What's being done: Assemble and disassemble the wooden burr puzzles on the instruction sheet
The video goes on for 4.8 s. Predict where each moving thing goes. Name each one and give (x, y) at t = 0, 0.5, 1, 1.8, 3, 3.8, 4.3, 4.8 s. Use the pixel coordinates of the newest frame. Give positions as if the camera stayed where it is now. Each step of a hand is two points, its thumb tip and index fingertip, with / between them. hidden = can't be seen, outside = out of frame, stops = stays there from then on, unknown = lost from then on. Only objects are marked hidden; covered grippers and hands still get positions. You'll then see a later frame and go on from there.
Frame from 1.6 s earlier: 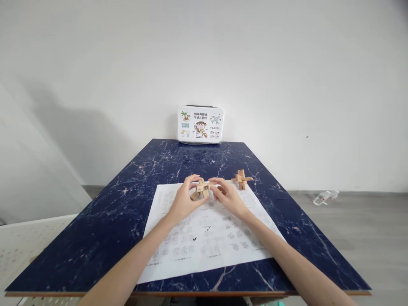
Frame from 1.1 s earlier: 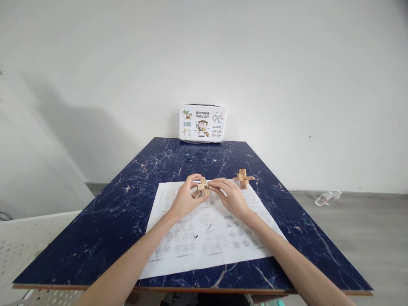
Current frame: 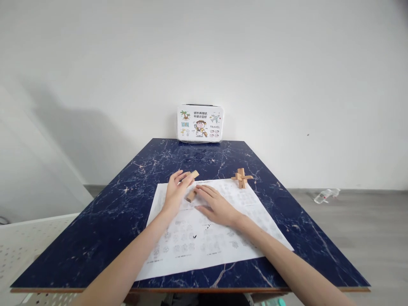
small light wooden burr puzzle: (190, 177) (183, 180) (192, 184) (201, 193) (201, 184) (203, 185) (203, 186) (200, 180)
light notched wooden puzzle piece: (192, 196) (198, 196) (209, 176) (208, 176) (215, 171) (207, 183) stops
left hand: (191, 175)/(184, 172) (179, 173)/(184, 177) (197, 180)/(197, 182) (205, 186)/(207, 187) (203, 182)/(203, 185) (203, 184)/(201, 182) (203, 186)/(203, 182) (196, 177)/(196, 177)
right hand: (198, 208)/(193, 191) (205, 198)/(205, 197) (212, 181)/(213, 185) (214, 181)/(208, 185) (220, 177)/(216, 180) (210, 182)/(211, 191) (208, 186)/(212, 194) (215, 180)/(216, 184)

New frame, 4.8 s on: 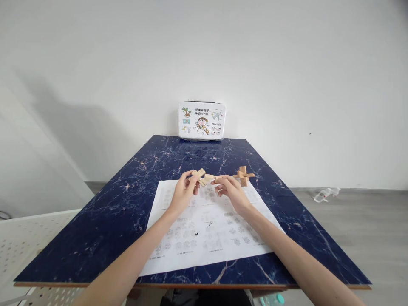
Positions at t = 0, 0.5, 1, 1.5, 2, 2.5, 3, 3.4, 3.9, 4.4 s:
small light wooden burr puzzle: (202, 178) (205, 181) (206, 184) (209, 189) (208, 190) (205, 187) (208, 184) (227, 177) stops
left hand: (198, 175)/(197, 175) (202, 177)/(203, 179) (203, 180)/(204, 178) (204, 185)/(210, 179) (212, 202)/(211, 183) (214, 198)/(210, 182) (212, 196)/(208, 176) (206, 191)/(205, 181) (204, 198)/(208, 194) (204, 196)/(207, 196)
right hand: (217, 177)/(217, 182) (207, 188)/(204, 188) (214, 181)/(203, 184) (209, 191)/(203, 185) (210, 191)/(203, 189) (213, 184)/(213, 191) (214, 180)/(219, 194) (220, 175)/(218, 183) (206, 189)/(213, 197) (205, 190)/(211, 198)

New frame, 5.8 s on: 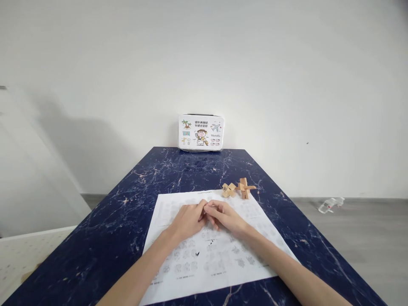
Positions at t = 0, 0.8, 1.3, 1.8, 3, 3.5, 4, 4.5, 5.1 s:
brown wooden slat burr puzzle: (244, 188) (244, 188) (244, 188) (242, 185) (229, 204) (216, 209) (206, 199) (204, 205) (205, 205)
left hand: (203, 216)/(206, 214) (205, 214)/(208, 213) (205, 216)/(210, 218) (205, 216)/(210, 219) (212, 212)/(214, 214) (212, 202)/(209, 214) (212, 203)/(206, 187) (213, 216)/(207, 194) (213, 216)/(208, 197)
right hand: (205, 207)/(207, 215) (217, 200)/(210, 198) (241, 185)/(240, 174) (246, 182)/(240, 177) (233, 183)/(232, 192) (225, 190)/(223, 190) (217, 195)/(219, 206) (214, 202)/(212, 205) (214, 203)/(212, 207)

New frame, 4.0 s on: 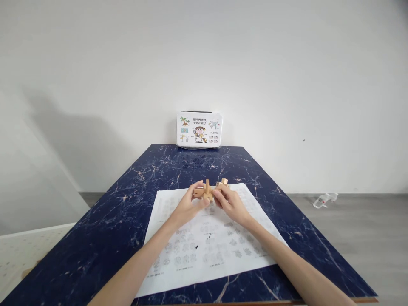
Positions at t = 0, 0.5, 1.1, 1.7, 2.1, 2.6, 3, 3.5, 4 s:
brown wooden slat burr puzzle: (205, 193) (203, 199) (203, 199) (198, 195) (200, 198) (186, 183) (196, 195) (197, 201) (194, 193)
brown notched wooden slat: hidden hidden hidden hidden hidden hidden (204, 190) (203, 200) (203, 195)
left hand: (210, 198)/(204, 183) (211, 211)/(205, 190) (211, 211)/(206, 193) (208, 202)/(204, 196) (210, 207)/(207, 204) (197, 185)/(199, 190) (204, 193)/(202, 209) (194, 181)/(207, 193) (193, 180)/(201, 189)
right hand: (215, 190)/(217, 202) (213, 198)/(210, 201) (212, 199)/(210, 202) (211, 201)/(212, 209) (214, 196)/(214, 206) (206, 205)/(213, 214) (210, 195)/(207, 197) (207, 199)/(208, 210) (211, 195)/(213, 203)

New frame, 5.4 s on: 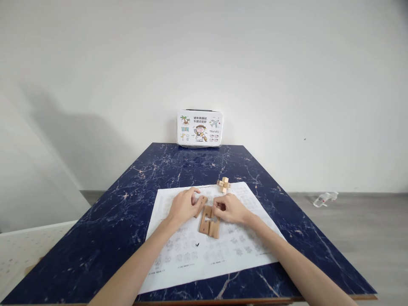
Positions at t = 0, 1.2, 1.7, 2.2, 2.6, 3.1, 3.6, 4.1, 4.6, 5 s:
small light wooden burr puzzle: (224, 184) (224, 184) (224, 184) (224, 184) (224, 184) (224, 184) (223, 182) (222, 184) (210, 189) (204, 192)
brown wooden slat burr puzzle: (201, 203) (205, 213) hidden hidden hidden hidden (163, 196) stops
brown notched wooden slat: (205, 220) (209, 216) hidden hidden hidden hidden (170, 197) stops
brown notched wooden slat: (215, 227) (215, 213) (185, 187) (184, 188) (183, 191) (181, 190) (177, 198) stops
left hand: (203, 199)/(202, 196) (221, 225)/(222, 204) (186, 193)/(184, 183) (187, 194)/(187, 183) (186, 194)/(187, 185) (184, 194)/(184, 191) (200, 208)/(211, 207) (204, 214)/(215, 217) (205, 190)/(201, 187) (208, 189)/(209, 189)
right hand: (216, 210)/(223, 213) (220, 190)/(220, 194) (217, 195)/(218, 200) (216, 197)/(216, 202) (215, 198)/(216, 203) (218, 191)/(218, 197) (226, 182)/(226, 181) (225, 183)/(226, 185) (216, 188)/(215, 190) (213, 192)/(210, 190)

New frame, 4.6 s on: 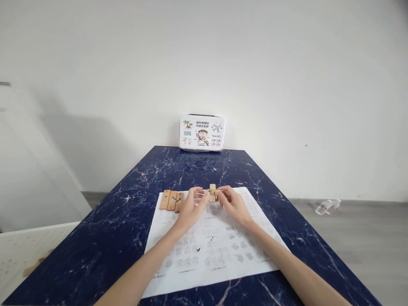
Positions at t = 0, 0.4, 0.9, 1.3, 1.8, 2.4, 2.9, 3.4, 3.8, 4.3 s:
left hand: (208, 194)/(204, 191) (211, 193)/(212, 193) (214, 199)/(212, 187) (219, 204)/(215, 189) (217, 207)/(209, 185) (217, 203)/(210, 191) (217, 206)/(210, 194) stops
right hand: (219, 192)/(217, 194) (216, 196)/(213, 194) (217, 194)/(214, 193) (218, 193)/(220, 194) (218, 192)/(216, 193) (217, 194)/(217, 198) (217, 194)/(218, 200) (216, 194)/(219, 200) (218, 192)/(223, 201) (219, 192)/(227, 202)

